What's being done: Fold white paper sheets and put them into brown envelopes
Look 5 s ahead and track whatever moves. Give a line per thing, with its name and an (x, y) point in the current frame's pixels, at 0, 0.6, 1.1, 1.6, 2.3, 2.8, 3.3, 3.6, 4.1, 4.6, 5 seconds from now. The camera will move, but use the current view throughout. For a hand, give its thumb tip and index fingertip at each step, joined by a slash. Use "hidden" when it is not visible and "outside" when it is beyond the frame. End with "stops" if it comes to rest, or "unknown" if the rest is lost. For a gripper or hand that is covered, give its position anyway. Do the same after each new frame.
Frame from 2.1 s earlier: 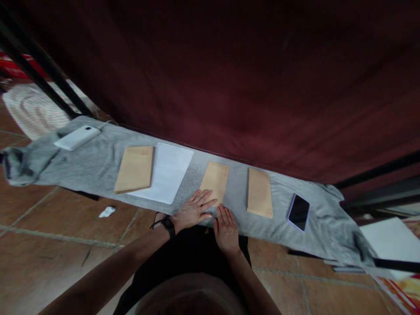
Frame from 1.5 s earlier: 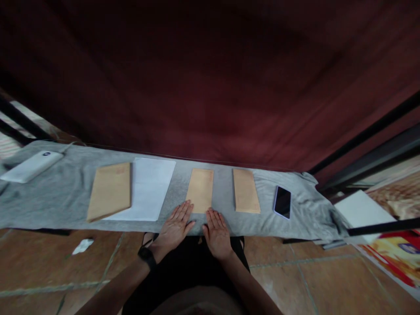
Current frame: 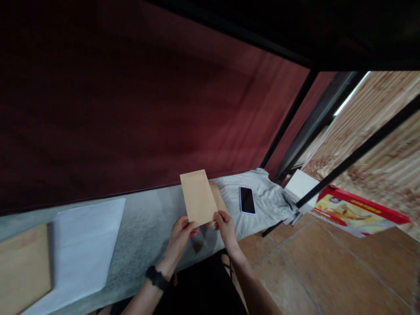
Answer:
brown envelope: (199, 199) (211, 203) stops
white paper sheet: (81, 249) (81, 249) (81, 249) (83, 252) (82, 253) (158, 235) (163, 231) stops
left hand: (198, 223)/(194, 221) (210, 219)/(207, 215) (207, 223)/(206, 215) (103, 284)/(75, 283) (85, 299)/(99, 281) (171, 272)/(181, 259) (160, 262)/(160, 250) (161, 259)/(159, 246) (161, 243)/(163, 226) (149, 242)/(139, 232) (180, 218)/(177, 207)
right hand: (216, 213)/(212, 219) (229, 213)/(226, 212) (229, 216)/(227, 214) (212, 235)/(209, 227) (191, 245)/(186, 239) (189, 233)/(187, 231) (187, 230)/(184, 226) (186, 230)/(185, 217) (162, 234)/(161, 223) (180, 229)/(184, 214) (182, 229)/(183, 214)

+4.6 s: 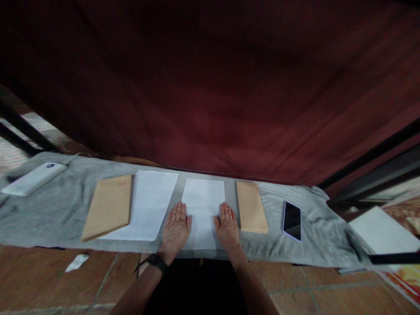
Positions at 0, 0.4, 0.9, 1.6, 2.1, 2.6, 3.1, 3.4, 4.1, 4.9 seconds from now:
white paper sheet: (202, 213) (200, 212) (202, 211) (202, 213) (202, 210) (203, 213) (204, 223) (204, 219) (204, 210) (202, 209)
left hand: (190, 218)/(184, 205) (218, 208)/(217, 196) (205, 199)/(207, 188) (193, 190)/(189, 182) (199, 243)/(202, 225) (179, 246)/(186, 230) (175, 253)/(178, 248) (179, 234)/(177, 235) (182, 209)/(182, 213) (186, 205)/(182, 207)
right hand: (216, 218)/(222, 205) (218, 218)/(221, 205) (209, 200)/(210, 191) (217, 192)/(223, 185) (203, 231)/(204, 216) (218, 252)/(218, 231) (227, 249)/(223, 250) (226, 243)/(221, 240) (227, 213)/(225, 215) (215, 210)/(216, 200)

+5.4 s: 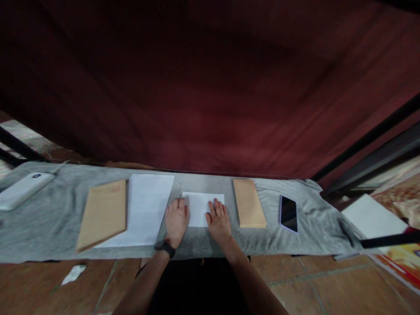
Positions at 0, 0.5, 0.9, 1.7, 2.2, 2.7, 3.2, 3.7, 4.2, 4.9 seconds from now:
white paper sheet: (201, 209) (201, 210) (201, 210) (203, 209) (203, 210) (202, 209) (202, 210) (202, 208) (211, 192) (206, 214)
left hand: (188, 206)/(188, 202) (201, 213)/(204, 200) (197, 211)/(199, 198) (197, 211)/(193, 198) (196, 216)/(194, 203) (194, 216)/(191, 203) (183, 221)/(180, 208) (183, 214)/(181, 209) (189, 207)/(186, 200) (188, 222)/(186, 209)
right hand: (208, 215)/(210, 203) (205, 208)/(205, 199) (202, 206)/(203, 196) (214, 212)/(221, 200) (214, 210)/(219, 199) (206, 213)/(208, 201) (216, 216)/(222, 204) (216, 217)/(221, 204) (222, 206)/(214, 197) (211, 222)/(205, 216)

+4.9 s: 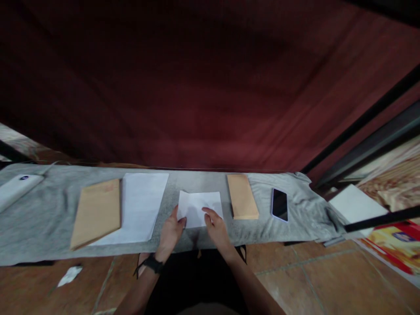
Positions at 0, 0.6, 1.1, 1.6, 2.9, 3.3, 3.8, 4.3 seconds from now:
left hand: (183, 218)/(181, 205) (204, 212)/(203, 201) (190, 214)/(188, 202) (193, 214)/(191, 200) (187, 210)/(183, 198) (200, 216)/(200, 202) (186, 222)/(183, 208) (187, 223)/(183, 209)
right hand: (205, 216)/(200, 210) (200, 216)/(199, 202) (202, 214)/(203, 202) (209, 218)/(213, 205) (210, 206)/(213, 195) (212, 208)/(216, 196) (212, 207)/(216, 196) (198, 211)/(200, 200)

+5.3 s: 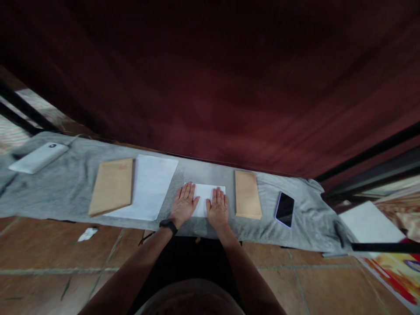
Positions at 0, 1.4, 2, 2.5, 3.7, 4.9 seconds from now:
white paper sheet: (203, 200) (203, 200) (209, 186) (202, 207) (202, 200) (202, 196)
left hand: (197, 198)/(194, 185) (182, 212)/(181, 199) (177, 210)/(174, 195) (201, 222)/(205, 211) (187, 203)/(187, 205) (190, 193)/(187, 191)
right hand: (209, 201)/(215, 190) (222, 206)/(227, 199) (226, 201)/(220, 195) (213, 235)/(204, 223) (216, 206)/(217, 205) (216, 193)/(220, 189)

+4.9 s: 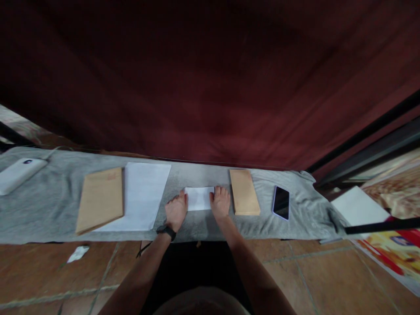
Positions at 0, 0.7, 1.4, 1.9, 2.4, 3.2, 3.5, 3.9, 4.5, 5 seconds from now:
white paper sheet: (199, 199) (199, 198) (199, 198) (199, 198) (199, 199) (198, 199) (199, 198) (199, 199) (200, 199) (210, 188)
left hand: (186, 197)/(183, 195) (186, 196)/(183, 195) (195, 203)/(193, 191) (192, 204)/(189, 191) (190, 205)/(188, 192) (210, 206)/(208, 195) (196, 205)/(192, 193) (192, 207)/(187, 194) (191, 206)/(190, 197) (203, 201)/(196, 191)
right hand: (212, 194)/(216, 190) (199, 204)/(202, 192) (204, 203)/(206, 192) (212, 201)/(214, 190) (195, 204)/(197, 192) (212, 202)/(212, 191) (211, 202)/(212, 191) (212, 203)/(213, 191) (211, 204)/(212, 192) (215, 199)/(211, 194)

